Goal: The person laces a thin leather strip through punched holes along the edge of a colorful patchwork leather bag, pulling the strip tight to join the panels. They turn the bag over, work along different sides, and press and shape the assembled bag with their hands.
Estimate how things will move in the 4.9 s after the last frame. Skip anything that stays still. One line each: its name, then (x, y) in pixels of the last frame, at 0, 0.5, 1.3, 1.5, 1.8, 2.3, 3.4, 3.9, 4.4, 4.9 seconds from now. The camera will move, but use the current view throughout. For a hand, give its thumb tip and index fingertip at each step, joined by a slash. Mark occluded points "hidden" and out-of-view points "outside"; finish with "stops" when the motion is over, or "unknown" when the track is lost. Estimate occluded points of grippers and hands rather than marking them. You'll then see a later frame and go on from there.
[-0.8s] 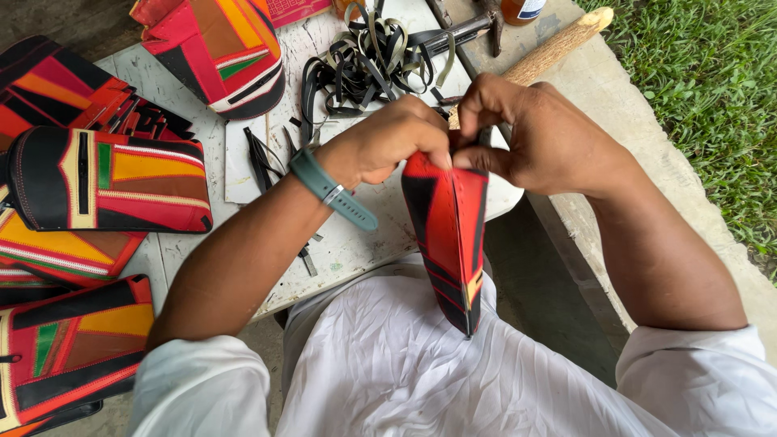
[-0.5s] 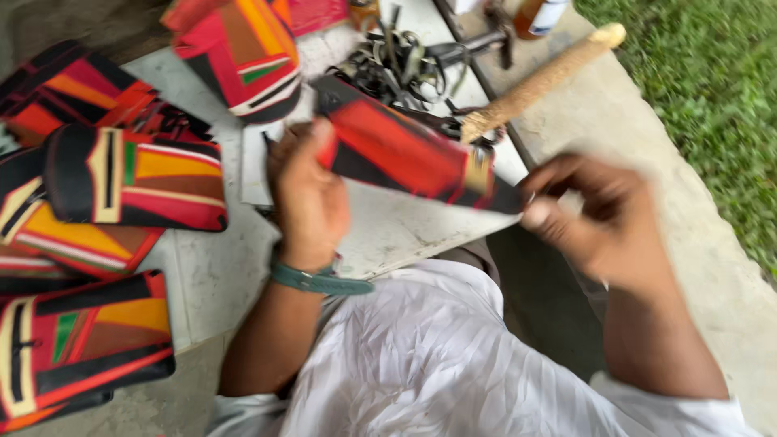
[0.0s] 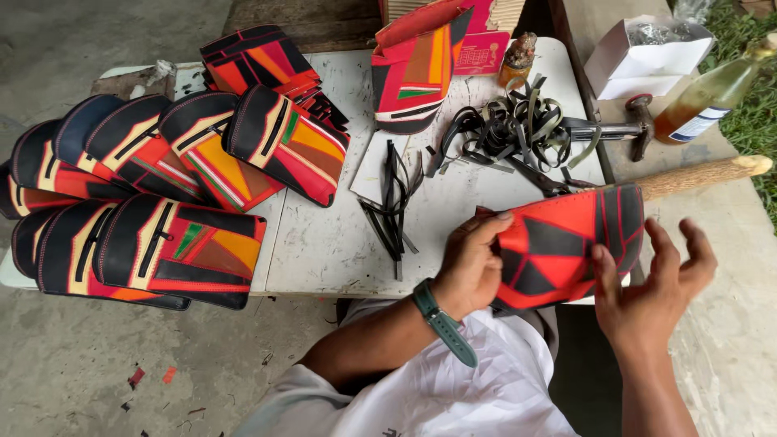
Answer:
red and black patchwork leather bag: (568, 246) (589, 239) (612, 248) (610, 249) (604, 244) (604, 243) (608, 282) (590, 274) (577, 306) (579, 284)
left hand: (507, 215)/(505, 216) (565, 311)/(570, 297) (601, 263)/(582, 219) (597, 260)/(581, 223) (591, 255)/(571, 217) (591, 259)/(581, 218) (644, 273)/(632, 232) (626, 249)/(618, 210) (589, 249)/(595, 216) (603, 240)/(590, 210)
right hand: (601, 251)/(662, 222) (589, 257)/(647, 215) (627, 272)/(642, 240) (627, 272)/(640, 240) (622, 268)/(633, 238) (608, 270)/(614, 245) (663, 271)/(651, 252) (633, 258)/(627, 277) (607, 276)/(601, 272) (607, 268)/(623, 282)

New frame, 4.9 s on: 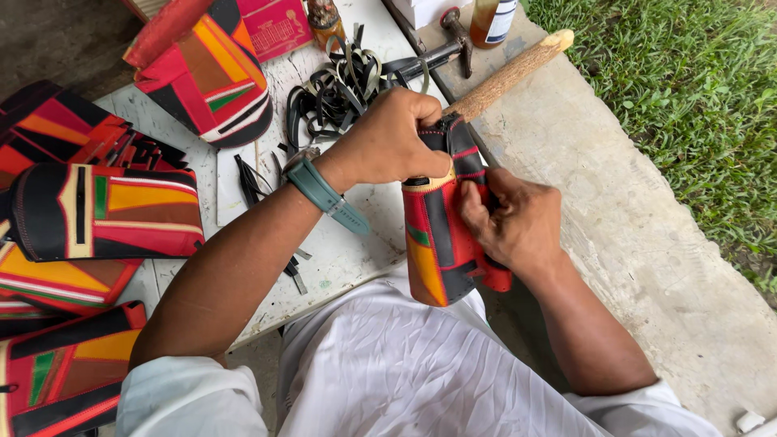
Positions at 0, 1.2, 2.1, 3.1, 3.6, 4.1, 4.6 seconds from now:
red and black patchwork leather bag: (447, 218) (463, 233) (480, 210) (450, 159) (444, 167) (394, 186) (416, 224)
left hand: (445, 170)/(422, 147) (460, 160)/(442, 163) (459, 141)/(457, 146) (385, 193)/(391, 177) (342, 96)/(362, 96) (464, 113)/(462, 113) (425, 153)/(413, 146)
right hand: (464, 192)/(484, 197) (488, 169)/(495, 173) (471, 155)/(490, 150) (552, 164)/(530, 143) (504, 185)/(525, 164) (447, 160)/(445, 117) (455, 178)/(446, 161)

